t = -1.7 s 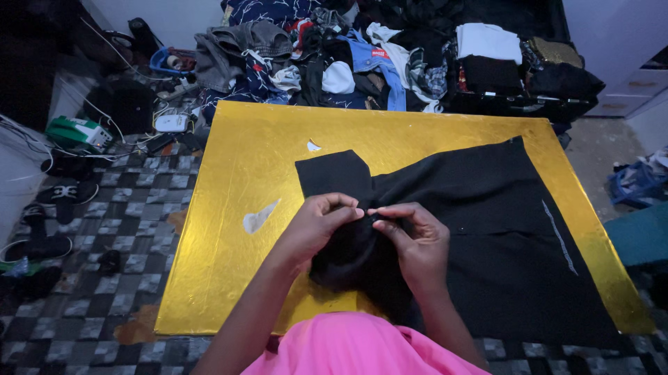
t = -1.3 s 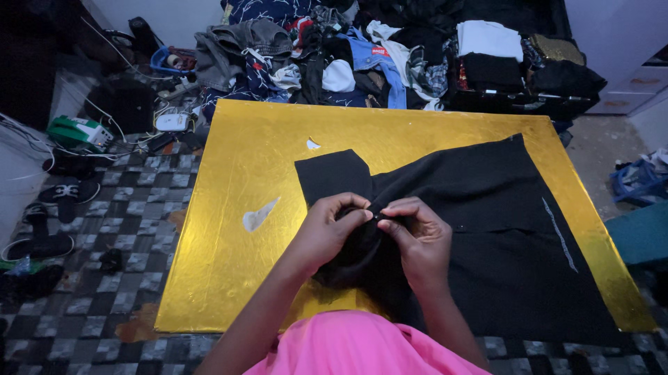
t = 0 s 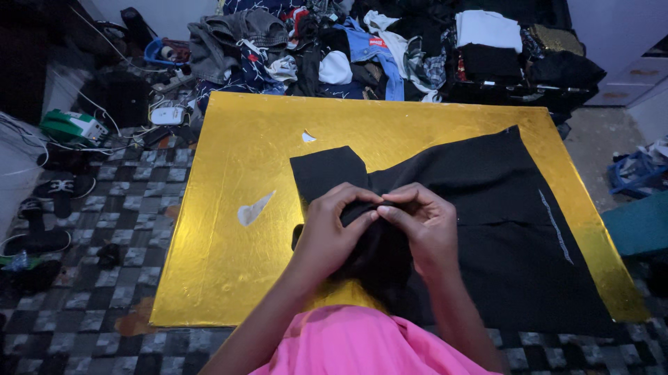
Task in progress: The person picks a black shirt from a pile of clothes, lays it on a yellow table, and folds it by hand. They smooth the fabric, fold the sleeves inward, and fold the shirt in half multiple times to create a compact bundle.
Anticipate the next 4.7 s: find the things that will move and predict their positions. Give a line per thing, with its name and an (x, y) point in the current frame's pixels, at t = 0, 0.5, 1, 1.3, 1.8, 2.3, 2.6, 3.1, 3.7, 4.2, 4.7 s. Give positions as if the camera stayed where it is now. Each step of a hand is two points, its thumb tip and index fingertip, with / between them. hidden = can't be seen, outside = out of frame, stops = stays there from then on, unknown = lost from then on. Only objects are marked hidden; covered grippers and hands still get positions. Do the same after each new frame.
left hand: (376, 215)/(373, 201) (377, 214)/(372, 206) (361, 210)/(363, 201) (361, 209)/(362, 199) (366, 209)/(362, 201) (379, 206)/(361, 216) (379, 207)/(375, 209) (373, 207)/(359, 207) (366, 206)/(364, 208) (379, 205)/(373, 192) (369, 201)/(360, 184)
right hand: (382, 212)/(387, 201) (384, 215)/(385, 205) (377, 217)/(377, 204) (381, 213)/(379, 197) (371, 214)/(378, 203) (395, 199)/(392, 194) (386, 210)/(386, 211) (382, 218)/(386, 221) (376, 220)/(384, 208) (394, 208)/(398, 197) (383, 201)/(380, 196)

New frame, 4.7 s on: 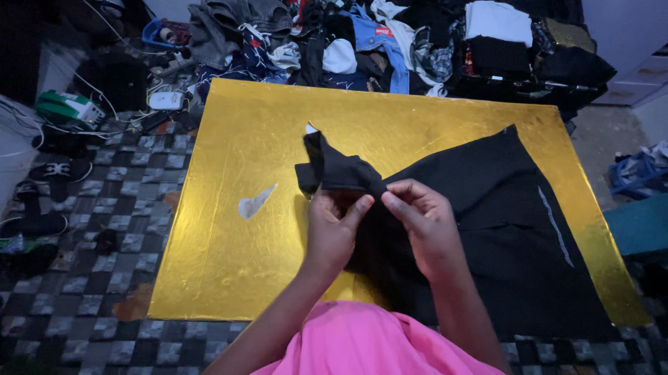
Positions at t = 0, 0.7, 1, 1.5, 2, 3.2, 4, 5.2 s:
black shirt: (467, 229) (465, 235) (462, 232) (438, 236) (416, 235) (403, 201) (386, 220) (382, 183)
left hand: (371, 199)/(363, 182) (366, 204)/(360, 195) (364, 201)/(355, 186) (342, 252)/(314, 203) (295, 221)/(283, 208) (210, 211)/(229, 188) (235, 79)/(239, 60) (276, 192)/(279, 186)
right hand: (385, 199)/(383, 194) (380, 205)/(382, 195) (371, 202)/(370, 191) (495, 225)/(514, 210) (544, 236)/(540, 236) (594, 260)/(585, 252) (551, 145)/(555, 135) (526, 236)/(523, 225)

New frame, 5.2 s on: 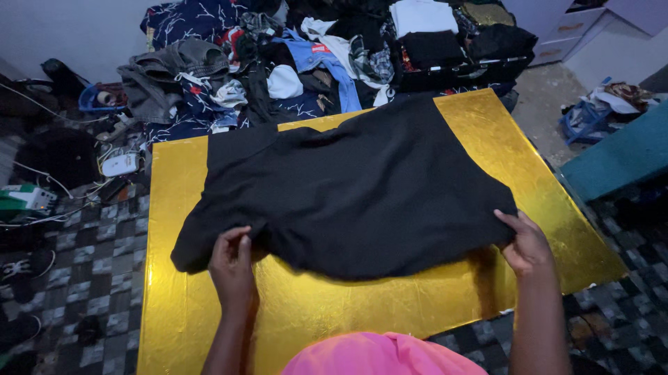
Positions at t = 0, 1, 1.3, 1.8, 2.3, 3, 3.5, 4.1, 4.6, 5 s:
black shirt: (350, 198) (343, 186) (344, 215) (340, 225) (322, 221) (323, 234) (332, 238) (345, 238) (341, 236) (358, 228)
left hand: (245, 236)/(247, 229) (221, 234)/(217, 211) (216, 314)/(185, 283) (234, 347)/(214, 348) (187, 241)/(139, 250) (259, 274)/(254, 248) (204, 267)/(197, 261) (204, 253)/(212, 259) (207, 258)/(218, 247) (217, 263)/(215, 250)
right hand: (499, 212)/(495, 202) (499, 216)/(500, 198) (506, 235)/(523, 221) (500, 240)/(525, 228) (329, 237)/(334, 208) (220, 227)/(229, 208) (239, 225)/(244, 221) (268, 224)/(258, 214) (254, 232)/(247, 222) (284, 208)/(274, 203)

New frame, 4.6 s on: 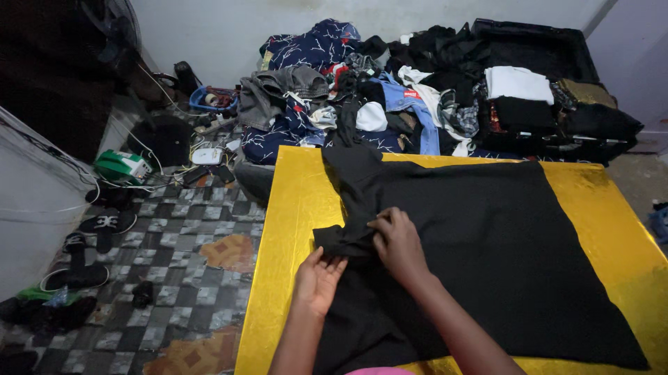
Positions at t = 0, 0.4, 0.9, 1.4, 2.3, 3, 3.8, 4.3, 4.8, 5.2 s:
black shirt: (457, 260) (465, 259) (470, 260) (475, 260) (476, 260) (470, 260) (466, 264) (464, 265) (465, 266) (469, 267)
left hand: (320, 249)/(329, 242) (326, 256)/(324, 245) (334, 270)/(326, 249) (316, 257)/(320, 239) (333, 230)/(328, 221) (344, 218)/(350, 222) (313, 216)/(317, 205) (294, 217)/(311, 223) (358, 259)/(347, 233) (344, 236)/(364, 234)
right hand: (378, 235)/(374, 224) (391, 224)/(382, 217) (390, 226)/(377, 215) (380, 221)/(378, 221) (365, 206)/(361, 209) (364, 212)/(361, 210) (373, 216)/(371, 209) (388, 236)/(389, 219) (393, 224)/(395, 223) (358, 222)/(365, 231)

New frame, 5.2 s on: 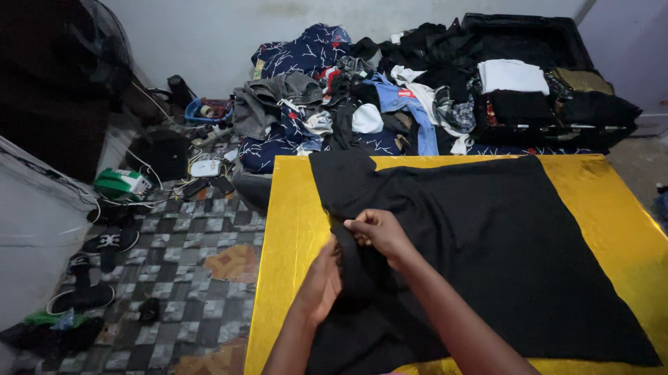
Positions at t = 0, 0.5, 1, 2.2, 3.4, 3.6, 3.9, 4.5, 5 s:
left hand: (334, 238)/(354, 235) (355, 257)/(357, 255) (336, 231)/(349, 239) (338, 237)/(352, 240) (306, 206)/(299, 190) (280, 211)/(278, 201) (280, 245)/(275, 244) (310, 245)/(299, 214) (312, 237)/(331, 242)
right hand: (347, 222)/(355, 231) (346, 227)/(355, 234) (352, 227)/(356, 233) (349, 225)/(352, 232) (361, 225)/(362, 227) (371, 229)/(372, 231) (374, 239)/(374, 241) (386, 259)/(386, 252) (382, 241)/(384, 241)

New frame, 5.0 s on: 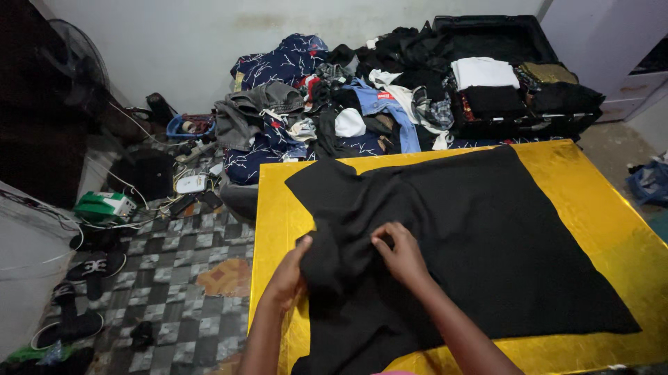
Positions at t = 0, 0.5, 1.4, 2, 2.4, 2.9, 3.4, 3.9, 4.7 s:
black shirt: (447, 246) (451, 250) (449, 246) (451, 247) (453, 251) (450, 249) (455, 250) (451, 247) (459, 239)
left hand: (305, 237)/(324, 242) (368, 272)/(359, 270) (349, 245)/(343, 262) (339, 251)/(337, 249) (341, 247)/(327, 237) (349, 257)/(342, 232) (367, 270)/(343, 228) (357, 259)/(333, 227) (342, 263)/(332, 242)
right hand: (374, 238)/(376, 238) (351, 247)/(365, 255) (357, 244)/(359, 249) (349, 251)/(356, 254) (354, 239)/(360, 242) (364, 232)/(361, 238) (369, 231)/(365, 232) (362, 232)/(362, 227) (381, 244)/(365, 238)

